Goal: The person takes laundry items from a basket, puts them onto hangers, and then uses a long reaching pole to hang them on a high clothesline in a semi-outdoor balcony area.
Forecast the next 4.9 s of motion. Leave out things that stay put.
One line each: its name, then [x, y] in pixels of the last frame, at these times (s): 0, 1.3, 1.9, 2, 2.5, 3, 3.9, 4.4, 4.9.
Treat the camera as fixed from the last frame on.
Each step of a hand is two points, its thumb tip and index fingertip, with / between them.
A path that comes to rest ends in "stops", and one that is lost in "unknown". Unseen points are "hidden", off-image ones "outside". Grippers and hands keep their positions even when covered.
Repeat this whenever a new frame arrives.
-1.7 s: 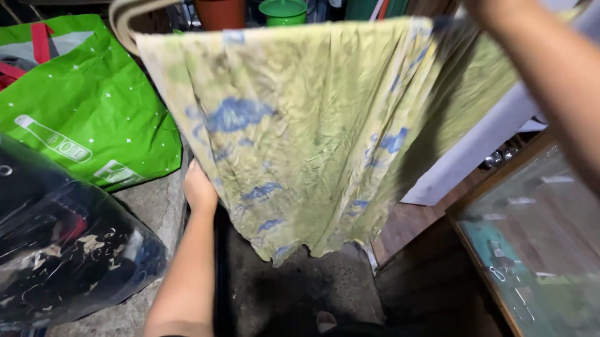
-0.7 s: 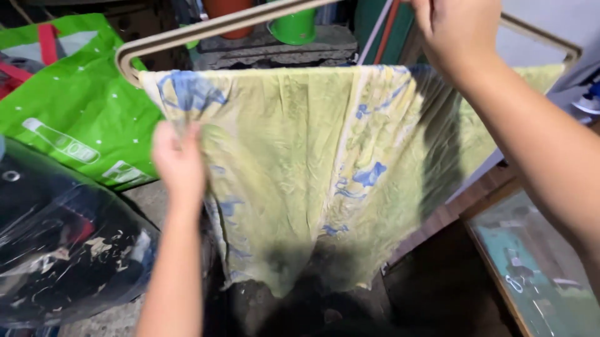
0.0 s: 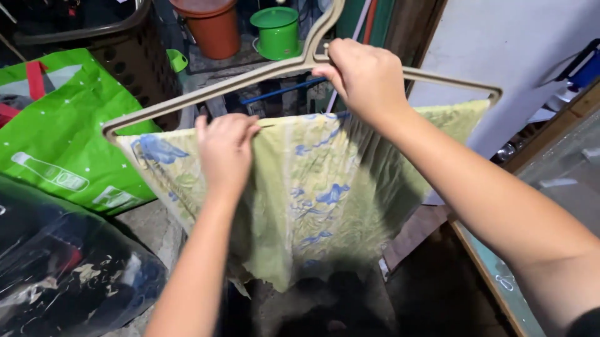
large beige plastic hanger: [307, 80] [256, 49] [226, 2] outside outside outside outside outside outside
yellow-green sheet with blue flowers: [300, 187] [273, 148] [240, 78] [237, 73] [241, 49] [238, 59] [230, 56] [242, 61] [244, 57]
lilac forked reaching pole: [342, 75] [342, 75] [342, 75] [342, 75] [343, 45] [294, 48] [258, 78] [265, 83] [267, 83]
left hand: [258, 128]/[255, 125] [227, 54]/[218, 48] [213, 4]/[205, 5] outside outside outside outside outside outside
right hand: [312, 73]/[343, 65] [373, 74]/[370, 60] [356, 60]/[363, 57] [352, 59]/[362, 57] [337, 40]/[338, 44] [288, 51]/[286, 56] [257, 53]/[253, 71] [266, 61]/[263, 80] [269, 66]/[264, 83]

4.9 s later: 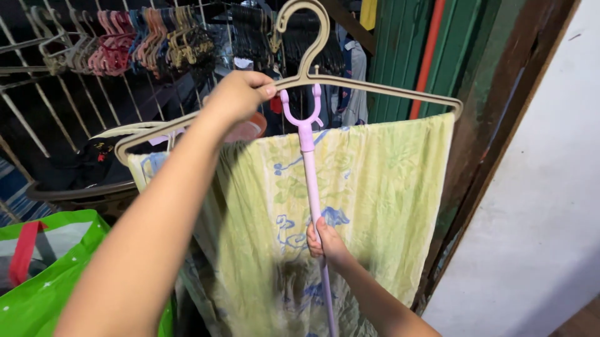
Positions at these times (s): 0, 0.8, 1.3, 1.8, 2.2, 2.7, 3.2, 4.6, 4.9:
large beige plastic hanger: [302, 89] [303, 94] [300, 74] [307, 59] outside outside hidden outside outside
yellow-green sheet with blue flowers: [300, 229] [301, 226] [299, 221] [300, 216] [296, 134] [295, 45] outside outside outside
lilac forked reaching pole: [319, 239] [322, 240] [319, 234] [318, 206] [318, 127] [310, 41] outside outside outside
left hand: [275, 90]/[277, 94] [274, 95]/[277, 99] [270, 65]/[274, 71] [271, 128]/[261, 98] [330, 188]/[316, 166] [314, 80]/[304, 65] outside outside outside
right hand: [321, 218]/[314, 239] [323, 219]/[316, 237] [316, 208]/[309, 220] [312, 177]/[308, 189] [310, 73]/[305, 91] [311, 14]/outside [302, 38]/[314, 7] outside outside

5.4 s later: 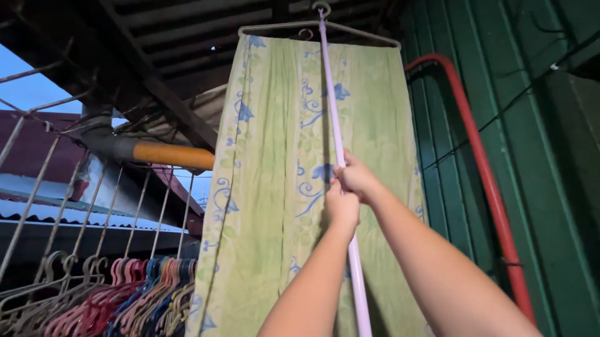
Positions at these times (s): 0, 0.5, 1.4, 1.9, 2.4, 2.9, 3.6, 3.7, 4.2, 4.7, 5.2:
large beige plastic hanger: [321, 26] [318, 40] hidden hidden hidden hidden hidden hidden hidden hidden hidden
yellow-green sheet with blue flowers: [309, 187] [310, 194] [300, 197] outside outside outside outside outside outside hidden hidden
lilac forked reaching pole: [344, 187] [344, 190] [358, 197] [363, 215] outside outside outside outside outside outside outside
left hand: [352, 187]/[342, 174] [351, 192]/[350, 187] [364, 193]/[358, 183] [369, 206]/[362, 193] outside outside outside outside outside outside unknown
right hand: [335, 168]/[337, 146] [335, 175]/[337, 151] [345, 177]/[347, 155] [352, 183]/[357, 158] [346, 328]/[343, 328] outside outside outside outside outside unknown

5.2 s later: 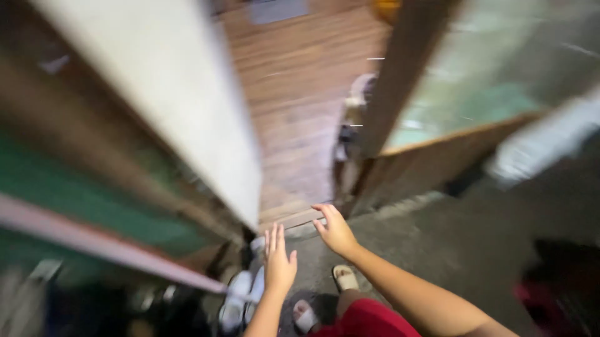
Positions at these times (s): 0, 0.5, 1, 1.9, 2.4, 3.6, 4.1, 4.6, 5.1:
left hand: [294, 252]/[279, 224] [413, 253]/[421, 224] [576, 320]/[596, 293] outside outside outside outside outside outside
right hand: [314, 220]/[314, 205] [476, 268]/[487, 253] outside outside outside outside outside outside outside

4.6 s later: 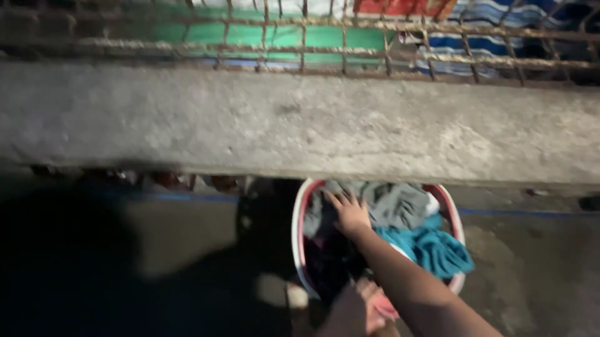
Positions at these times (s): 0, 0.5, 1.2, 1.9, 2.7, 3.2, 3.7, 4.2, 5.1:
black garment with white grid lines: [333, 262] [366, 289] stops
gray garment: [380, 204] [391, 228] [396, 226] [388, 208] [403, 218] [403, 218] [403, 218] [414, 209] [418, 228]
pink garment: hidden [335, 215] [337, 229] [350, 227] [362, 228] [368, 233] stops
coral pink cloth: [382, 304] [387, 317] stops
left hand: [382, 321]/[379, 294] [334, 260]/[329, 244] [332, 242]/[308, 222] [349, 270]/[355, 259] [326, 280]/[329, 254] [317, 264]/[329, 245] [314, 271]/[324, 252] [316, 268]/[322, 252] [331, 293]/[334, 264]
right hand: [337, 222]/[325, 188] [422, 259]/[417, 235] [408, 279]/[408, 269] [390, 239]/[392, 218] [328, 229]/[327, 226] [337, 252]/[341, 243] [335, 231]/[330, 223] [378, 213]/[400, 193] [422, 265]/[452, 257]

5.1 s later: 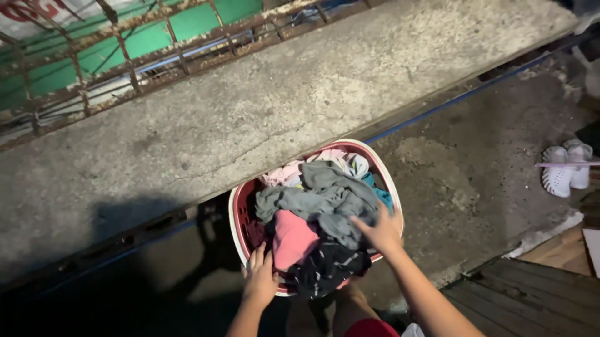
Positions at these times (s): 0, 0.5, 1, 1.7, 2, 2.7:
black garment with white grid lines: [330, 268] [328, 268] [289, 239] [329, 293] [329, 293] hidden
gray garment: [328, 198] [325, 212] [394, 209] [530, 216] outside outside
left hand: [276, 276]/[271, 247] [313, 293]/[317, 274] [241, 269]/[237, 262] [391, 159]/[402, 154] [453, 112]/[499, 103] outside
right hand: [353, 220]/[379, 202] [357, 227]/[366, 233] [425, 163]/[415, 164] [480, 208]/[470, 193] [537, 220]/[553, 191] outside

